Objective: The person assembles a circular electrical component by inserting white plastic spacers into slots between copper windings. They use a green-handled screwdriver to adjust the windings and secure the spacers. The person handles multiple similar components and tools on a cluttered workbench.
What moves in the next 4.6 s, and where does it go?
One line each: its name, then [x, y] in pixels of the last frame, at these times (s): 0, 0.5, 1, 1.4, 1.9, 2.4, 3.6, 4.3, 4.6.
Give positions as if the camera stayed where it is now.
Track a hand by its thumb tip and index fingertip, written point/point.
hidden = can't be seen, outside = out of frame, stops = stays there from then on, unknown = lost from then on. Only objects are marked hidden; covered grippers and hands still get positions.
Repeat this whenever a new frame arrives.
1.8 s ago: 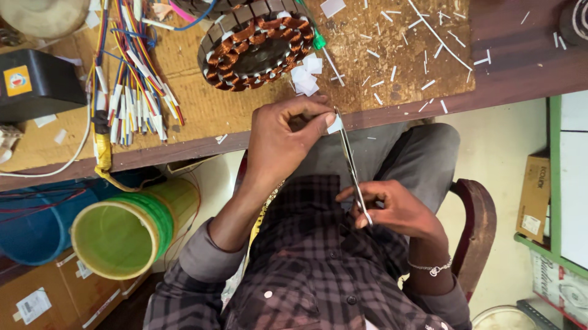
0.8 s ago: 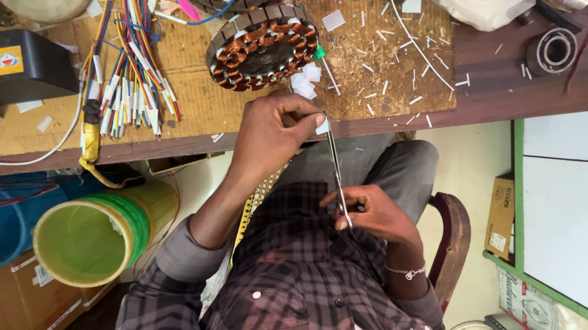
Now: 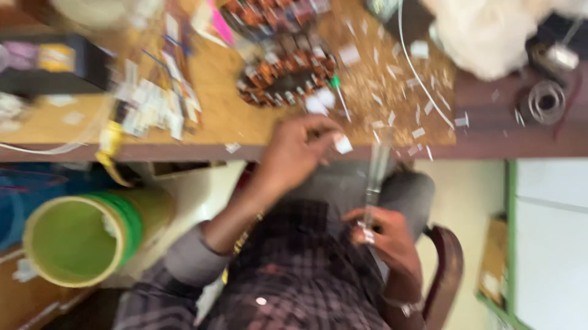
metal scissors: [375, 183] [455, 180] [472, 176] [355, 188] [355, 183] [413, 178] [429, 114] stops
small white plastic spacer: [343, 144] [366, 168] [387, 173] [367, 144] [361, 141] [355, 132] [360, 151] [362, 145] [373, 142]
left hand: [339, 135]/[342, 133] [360, 161]/[360, 157] [377, 170]/[384, 161] [360, 141]/[362, 137] [356, 137]/[358, 135] [349, 136]/[354, 120] [353, 153]/[354, 147] [349, 146]/[350, 139] [361, 148]/[365, 139]
right hand: [349, 230]/[347, 219] [373, 167]/[390, 151] [394, 181]/[407, 168] [351, 241]/[339, 207] [348, 243]/[340, 216] [389, 218]/[388, 194] [367, 161]/[370, 150] [367, 146]/[373, 135] [375, 142]/[379, 136]

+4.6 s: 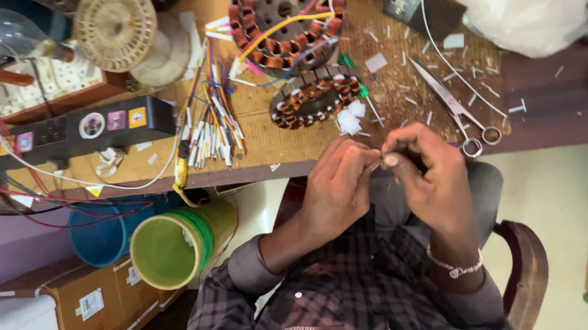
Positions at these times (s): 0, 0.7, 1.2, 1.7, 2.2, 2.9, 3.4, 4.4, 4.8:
small white plastic spacer: [382, 157] [393, 167] [374, 177] [403, 203] [391, 202] [372, 200] [363, 207] [339, 142] [330, 118]
copper-wound circular stator: [315, 98] [315, 98] [315, 98] [315, 98] [315, 98] [315, 98] [315, 98] [314, 103] [317, 116]
left hand: [371, 165]/[371, 157] [379, 171]/[379, 160] [366, 180]/[366, 170] [390, 212]/[385, 205] [385, 212]/[389, 198] [360, 203]/[357, 194] [360, 217]/[358, 200] [313, 123]/[291, 86] [321, 132]/[308, 101]
right hand: [386, 156]/[389, 149] [391, 160]/[404, 152] [378, 179]/[389, 171] [414, 209]/[422, 202] [444, 195]/[443, 188] [388, 198]/[402, 191] [375, 198]/[379, 194] [349, 90]/[344, 83] [347, 117]/[335, 111]

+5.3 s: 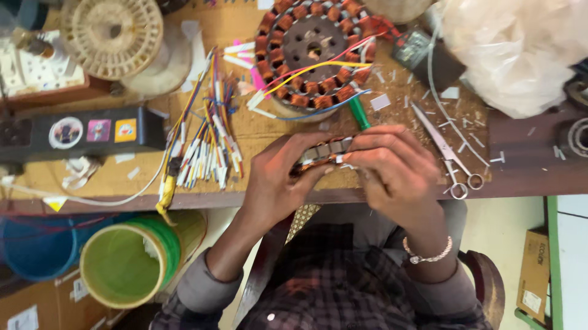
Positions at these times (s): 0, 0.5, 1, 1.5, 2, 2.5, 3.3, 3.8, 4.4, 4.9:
small white plastic spacer: [339, 159] [331, 163] [335, 167] [353, 169] [348, 168] [351, 170] [353, 173] [344, 197] [336, 207] [342, 207]
copper-wound circular stator: [326, 151] [324, 156] [323, 160] [345, 160] [342, 161] [343, 163] [345, 166] [343, 184] [335, 182] [336, 186]
left hand: [331, 170]/[324, 137] [329, 169]/[332, 138] [328, 176]/[332, 144] [346, 177]/[344, 146] [350, 175]/[341, 149] [349, 178]/[341, 153] [343, 182]/[340, 155] [334, 207]/[342, 169] [340, 212]/[322, 179] [343, 212]/[331, 181]
right hand: [359, 160]/[353, 155] [347, 167]/[345, 162] [346, 171]/[350, 164] [360, 167]/[360, 164] [360, 174]/[355, 169] [366, 174]/[359, 174] [358, 172]/[356, 169] [341, 195]/[363, 172] [335, 208]/[347, 181] [340, 208]/[355, 181]

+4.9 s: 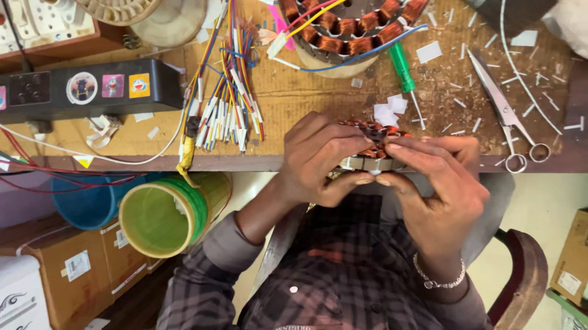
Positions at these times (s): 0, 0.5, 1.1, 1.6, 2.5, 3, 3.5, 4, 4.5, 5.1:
copper-wound circular stator: [369, 147] [370, 146] [367, 148] [370, 151] [364, 146] [368, 149] [376, 152] [378, 151] [380, 139] [380, 135]
green-handled screwdriver: [408, 84] [408, 84] [408, 84] [408, 84] [536, 112] [517, 137] [485, 212] [482, 190] [503, 167] [485, 176]
left hand: [375, 178]/[364, 141] [381, 179]/[366, 147] [376, 185]/[358, 153] [368, 191]/[362, 152] [369, 181]/[363, 155] [365, 179]/[364, 154] [381, 192]/[375, 160] [385, 183]/[394, 147] [377, 159]/[382, 120] [382, 160]/[388, 117]
right hand: [372, 173]/[394, 142] [374, 178]/[390, 145] [367, 181]/[385, 155] [431, 127]/[427, 118] [546, 116]/[537, 100] [510, 141]/[521, 117] [479, 209]/[552, 178] [431, 170]/[444, 168] [453, 166]/[489, 154] [438, 158]/[472, 155]

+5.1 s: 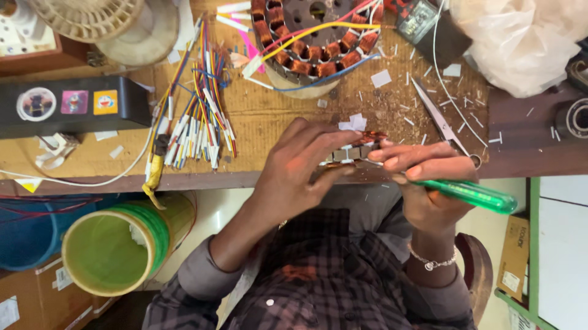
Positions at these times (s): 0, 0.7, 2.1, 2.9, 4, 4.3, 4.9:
copper-wound circular stator: [347, 149] [355, 147] [342, 155] [345, 154] [317, 159] [314, 150] [331, 160]
green-handled screwdriver: [434, 183] [421, 194] [430, 179] [426, 203] [425, 152] [413, 142] [432, 171]
left hand: [349, 172]/[353, 134] [354, 163]/[363, 128] [338, 171]/[345, 137] [342, 169]/[349, 134] [319, 174]/[300, 145] [315, 166]/[303, 119] [332, 171]/[329, 142]
right hand: [395, 168]/[422, 164] [381, 164]/[394, 164] [392, 166]/[403, 164] [382, 173]/[393, 173] [403, 149]/[412, 140] [397, 143]/[403, 128] [405, 172]/[416, 165]

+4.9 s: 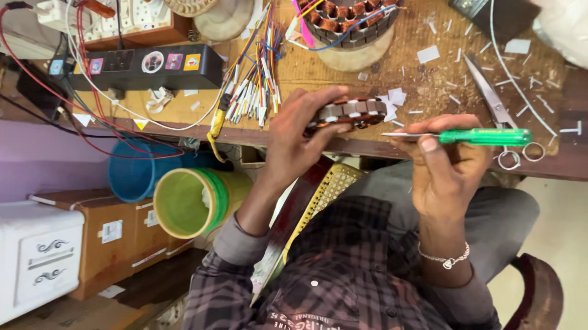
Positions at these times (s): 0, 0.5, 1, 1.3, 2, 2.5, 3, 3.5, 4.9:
copper-wound circular stator: [345, 114] [348, 120] [342, 119] [340, 118] [337, 119] [336, 121] [336, 113] [332, 114] [338, 123]
green-handled screwdriver: [455, 137] [419, 142] [397, 155] [396, 152] [440, 135] [408, 155] [406, 150] [438, 121] [403, 147]
left hand: [347, 128]/[340, 94] [354, 137]/[349, 93] [353, 135]/[346, 106] [350, 130]/[345, 103] [342, 132]/[334, 105] [341, 133]/[331, 108] [335, 126]/[322, 103] [325, 124]/[309, 98] [341, 140]/[342, 107]
right hand: [424, 136]/[436, 129] [383, 135]/[396, 130] [368, 136]/[374, 134] [367, 136]/[375, 135] [402, 129]/[414, 127] [376, 137]/[387, 138] [376, 131]/[385, 132] [410, 122]/[422, 115] [375, 143]/[375, 133]

